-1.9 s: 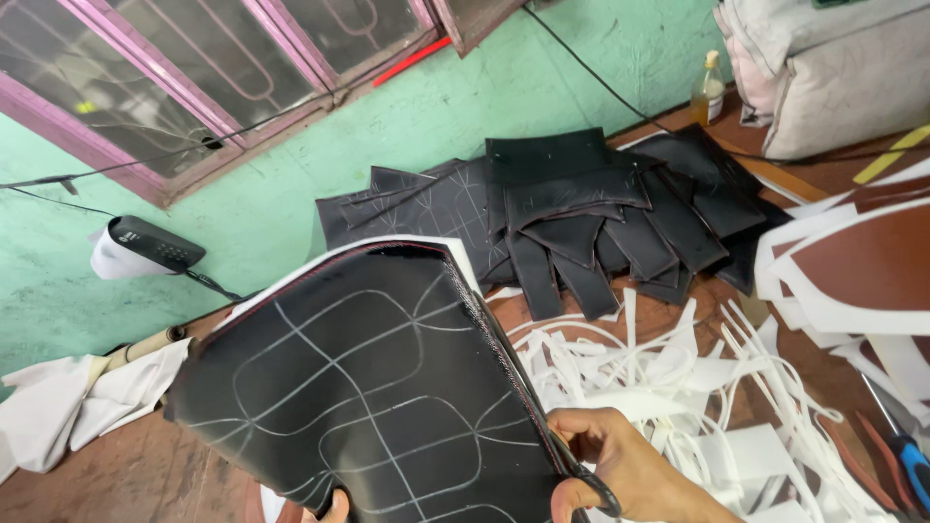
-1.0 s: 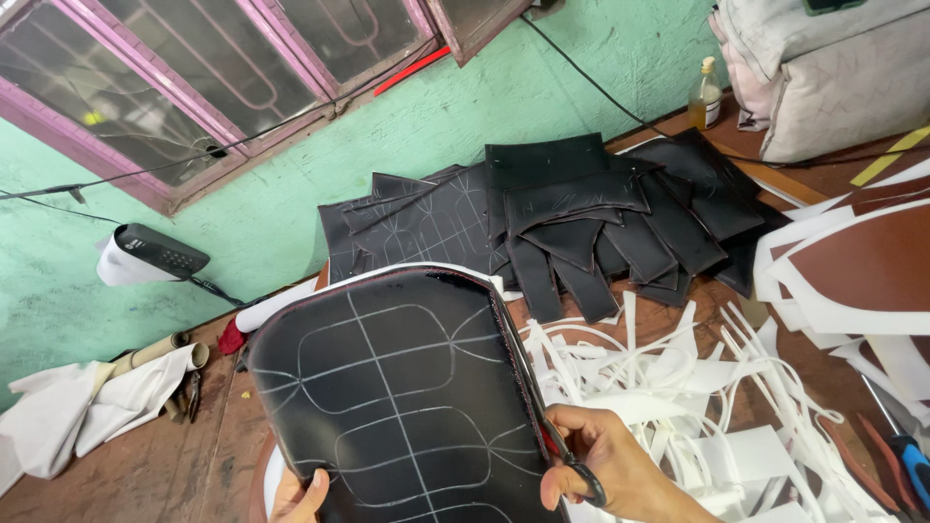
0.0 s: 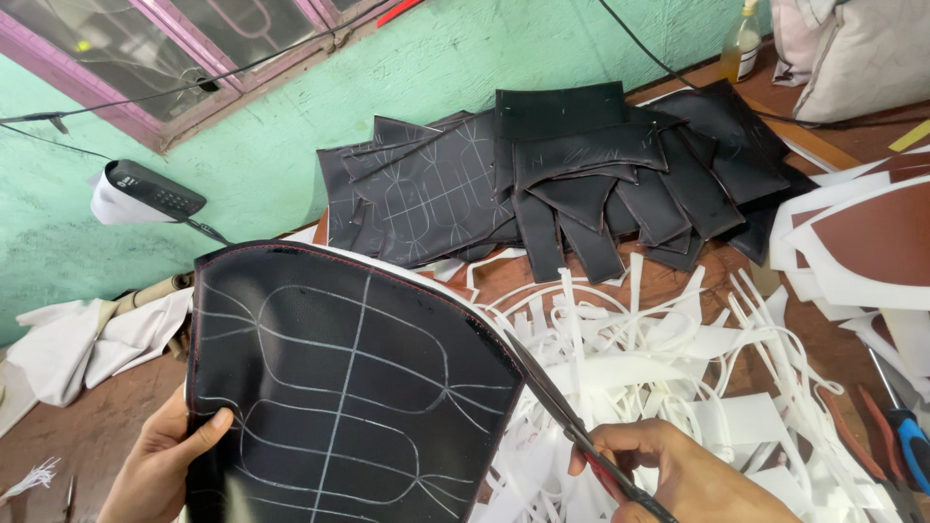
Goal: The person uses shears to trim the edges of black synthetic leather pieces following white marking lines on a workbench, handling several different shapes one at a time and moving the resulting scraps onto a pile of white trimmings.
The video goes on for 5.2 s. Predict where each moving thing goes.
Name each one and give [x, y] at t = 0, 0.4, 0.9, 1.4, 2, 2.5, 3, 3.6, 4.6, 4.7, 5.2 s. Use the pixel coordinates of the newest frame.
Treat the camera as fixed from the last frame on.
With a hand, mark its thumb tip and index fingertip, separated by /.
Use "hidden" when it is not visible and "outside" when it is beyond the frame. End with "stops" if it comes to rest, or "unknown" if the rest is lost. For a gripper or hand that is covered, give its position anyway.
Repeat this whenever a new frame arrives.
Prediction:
shears with red and black handles: [578, 436] [569, 445] [568, 452] [574, 461] [574, 473] [573, 519] outside outside outside outside outside
black leather panel with white pattern lines: [341, 407] [348, 422] [358, 436] [374, 449] [393, 465] [406, 423] [469, 439] [476, 438] [483, 434] [485, 436] [491, 444]
left hand: [224, 414]/[237, 371] [223, 431]/[239, 391] [227, 430]/[233, 430] [250, 434]/[275, 410] [285, 441]/[298, 434] [413, 349]/[429, 289] [611, 468]/[573, 400] outside/[565, 453] outside/[571, 462] outside/[572, 469] outside/[577, 493]
right hand: [609, 515]/[584, 480] outside/[584, 497] outside/[584, 493] outside/[585, 498] [580, 518]/[564, 473] outside outside outside outside outside outside

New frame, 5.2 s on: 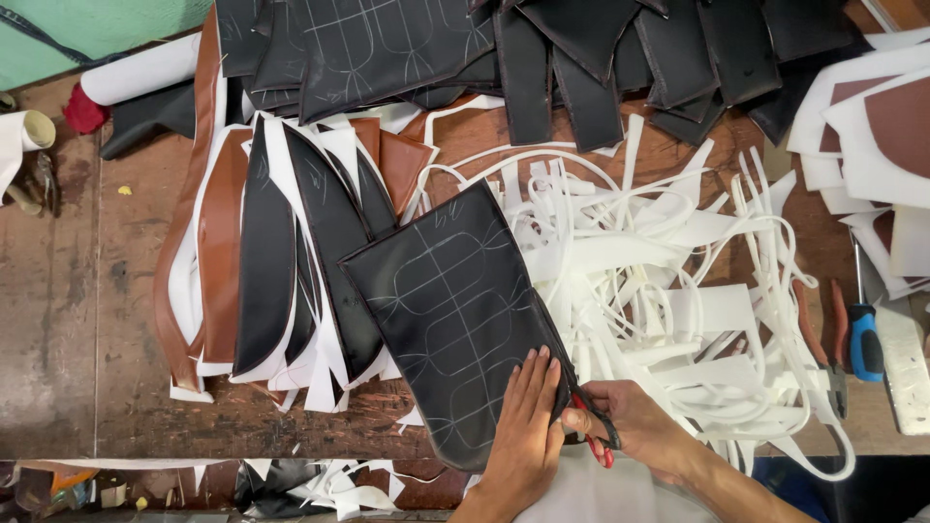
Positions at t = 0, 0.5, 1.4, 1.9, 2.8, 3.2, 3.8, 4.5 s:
shears with red and black handles: [577, 395] [578, 385] [574, 340] [558, 308] [576, 273] [618, 298] [604, 316] [550, 361]
black leather panel with white pattern lines: [458, 312] [465, 321] [484, 337] [481, 340] [437, 325] [172, 95] outside outside
curved black leather piece with white backing: [334, 232] [334, 232] [334, 232] [334, 232] [334, 232] [334, 232] [334, 232] [277, 243]
left hand: [556, 420]/[553, 362] [550, 440]/[558, 381] [535, 466]/[567, 420] [529, 472]/[556, 434] [376, 404]/[378, 385] outside [351, 263]/[284, 264] [279, 244]/[272, 248]
right hand: [563, 410]/[572, 425] [553, 382]/[557, 395] [550, 342]/[557, 353] [532, 311]/[540, 327] [564, 290]/[564, 306] [608, 313]/[601, 324] [593, 342]/[599, 342] [539, 407]/[545, 384]

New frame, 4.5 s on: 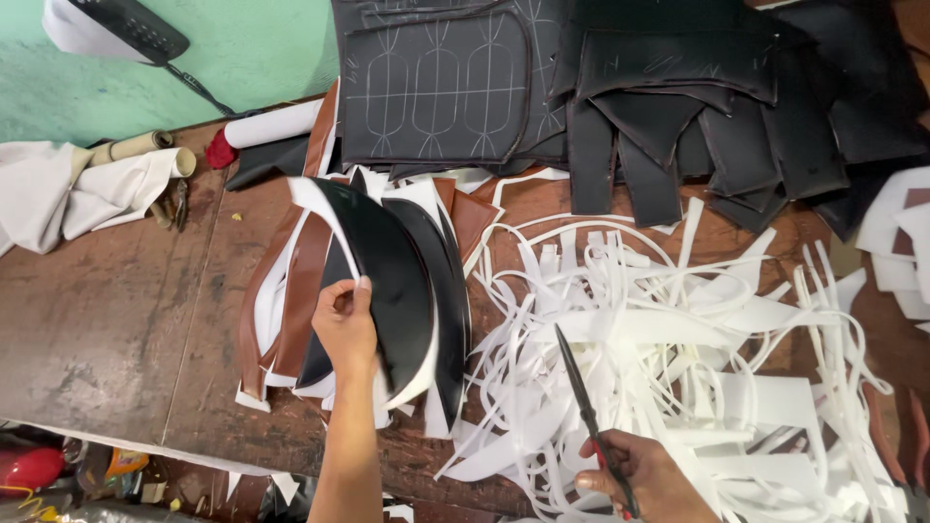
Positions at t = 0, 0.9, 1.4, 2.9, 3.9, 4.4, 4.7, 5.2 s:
shears with red and black handles: [596, 433] [618, 433] [615, 430] [609, 446] [612, 458] [613, 464] [613, 460] [605, 466]
curved black leather piece with white backing: [389, 283] [451, 259] [466, 267] [456, 281] [495, 305] [502, 325] stops
left hand: [364, 280]/[357, 283] [480, 288]/[458, 284] [475, 296]/[453, 280] [477, 309]/[442, 284] [505, 336]/[488, 292] [515, 361]/[489, 292] [513, 372]/[485, 296] [470, 332]/[464, 272]
right hand: [579, 478]/[588, 457] [598, 517]/[599, 444] [599, 516]/[597, 454] outside/[593, 466] outside/[593, 489] outside/[594, 492] outside/[599, 497] outside/[604, 513]

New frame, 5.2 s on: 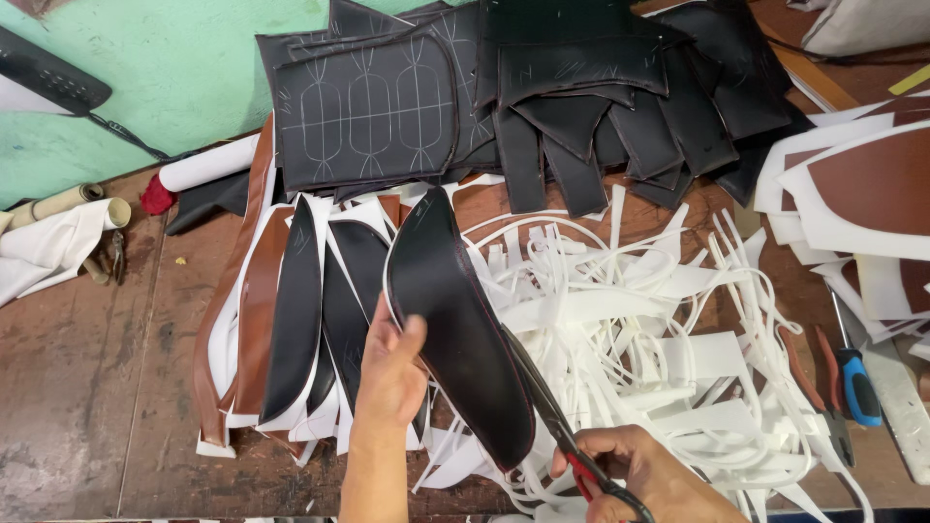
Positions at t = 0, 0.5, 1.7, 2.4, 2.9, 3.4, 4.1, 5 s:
shears with red and black handles: [564, 436] [565, 430] [570, 446] [561, 411] [567, 388] [566, 383] [583, 375] [636, 379]
curved black leather piece with white backing: [450, 320] [464, 328] [469, 340] [499, 355] [515, 358] [511, 382] [512, 406] [494, 308]
left hand: [422, 328]/[413, 276] [469, 347]/[425, 280] [473, 365]/[428, 297] [499, 354]/[476, 292] [514, 379]/[504, 317] [510, 407]/[510, 343] [502, 443]/[512, 368] [460, 360]/[489, 342]
right hand: [587, 505]/[570, 482] [588, 497]/[577, 447] [542, 475]/[545, 464] [551, 484]/[544, 429] [562, 459]/[554, 424] [574, 447]/[558, 420] [588, 443]/[570, 403] [637, 448]/[628, 426]

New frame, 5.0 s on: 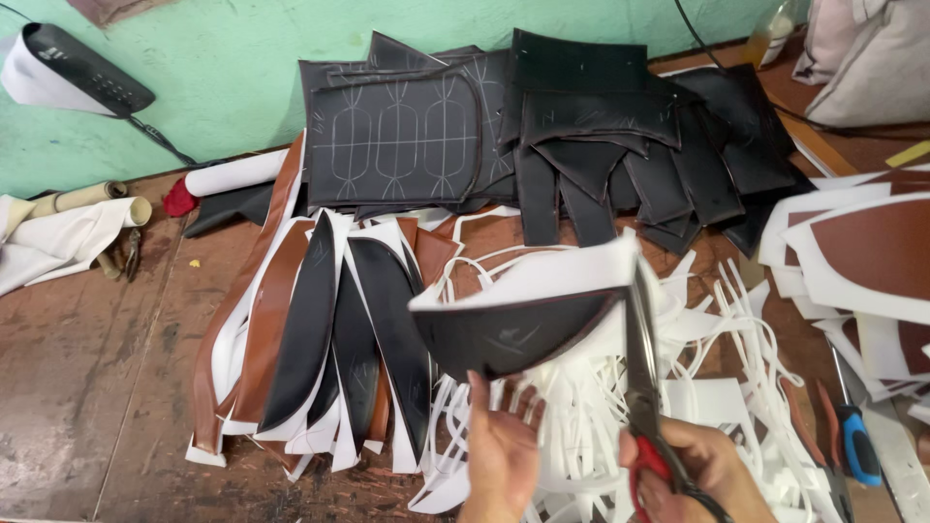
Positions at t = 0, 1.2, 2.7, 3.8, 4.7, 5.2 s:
shears with red and black handles: [644, 414] [604, 466] [592, 465] [602, 491] [589, 432] [595, 393]
curved black leather piece with white backing: [509, 331] [424, 246] [471, 302] [452, 303] [511, 343] [538, 380]
left hand: [473, 379]/[500, 365] [437, 278]/[397, 221] [482, 336]/[458, 275] [438, 304]/[430, 266] [509, 362]/[516, 332] [540, 413]/[553, 397]
right hand: [642, 483]/[633, 461] outside/[592, 498] [587, 506]/[568, 457] [593, 522]/[584, 462] [589, 504]/[571, 448] [596, 468]/[584, 432]

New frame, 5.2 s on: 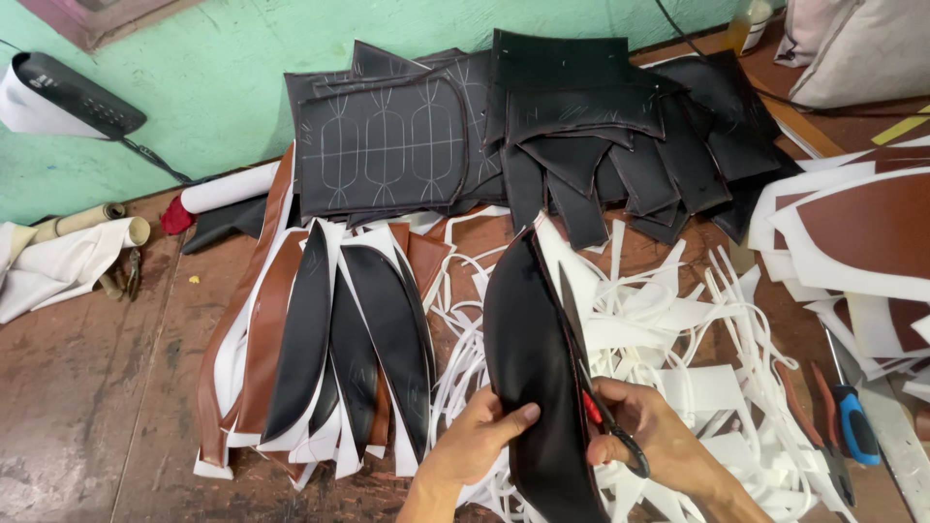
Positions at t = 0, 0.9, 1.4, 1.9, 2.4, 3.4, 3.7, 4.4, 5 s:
shears with red and black handles: [587, 385] [623, 398] [655, 400] [645, 424] [625, 420] [559, 445] [559, 458] [561, 455] [568, 458]
curved black leather piece with white backing: [535, 378] [567, 421] [616, 134] [597, 118] stops
curved black leather piece with white backing: [389, 323] [389, 323] [389, 323] [389, 323] [378, 290] [395, 290] [396, 293] [451, 309] [476, 345]
left hand: [535, 409]/[548, 393] [553, 453]/[556, 403] [505, 140]/[481, 128] [403, 405]/[372, 381] [423, 356]/[402, 358] [434, 309]/[371, 274] [428, 310]/[367, 271] [476, 336]/[426, 283] [499, 381]/[457, 319]
right hand: [591, 459]/[579, 425] [613, 424]/[603, 417] [640, 425]/[641, 417] [628, 455]/[633, 443] [612, 455]/[616, 440] [567, 520]/[558, 474] outside/[558, 497] [576, 521]/[557, 493] [567, 519]/[557, 490]

